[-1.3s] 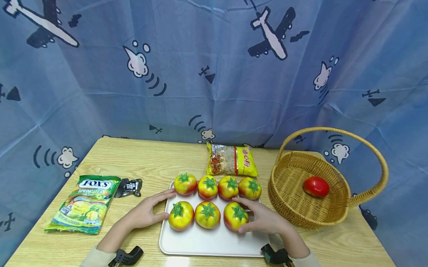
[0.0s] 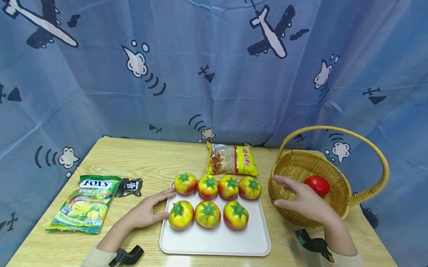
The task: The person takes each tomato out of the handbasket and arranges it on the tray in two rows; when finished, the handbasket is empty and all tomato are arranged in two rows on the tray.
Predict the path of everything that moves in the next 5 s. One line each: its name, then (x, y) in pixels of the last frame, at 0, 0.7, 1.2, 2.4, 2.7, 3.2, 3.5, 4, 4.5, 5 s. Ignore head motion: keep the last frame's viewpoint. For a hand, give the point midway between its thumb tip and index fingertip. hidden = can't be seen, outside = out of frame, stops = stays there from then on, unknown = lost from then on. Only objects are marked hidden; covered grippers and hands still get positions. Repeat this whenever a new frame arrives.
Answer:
yellow-red tomato: (317, 185) (317, 185) (317, 185) (314, 181) (317, 180) (309, 177) (302, 174) (295, 174) (288, 178) (276, 189)
right hand: (278, 188) (300, 177) (308, 179) (318, 182) (322, 181) (312, 177) (305, 174) (299, 173) (293, 176) (282, 187)

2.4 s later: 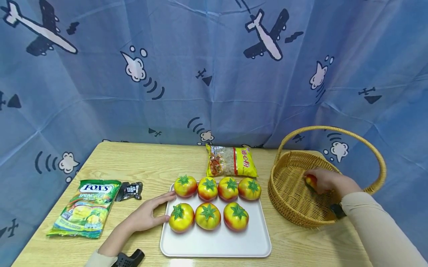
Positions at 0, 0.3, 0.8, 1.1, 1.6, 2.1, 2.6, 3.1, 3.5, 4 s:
yellow-red tomato: (313, 181) (316, 180) (308, 176) (301, 174) (293, 174) (287, 177) (274, 188) (261, 202) (260, 210) (255, 216)
right hand: (317, 181) (321, 180) (310, 176) (303, 174) (298, 173) (291, 175) (281, 187) (268, 200) (266, 207) (262, 215)

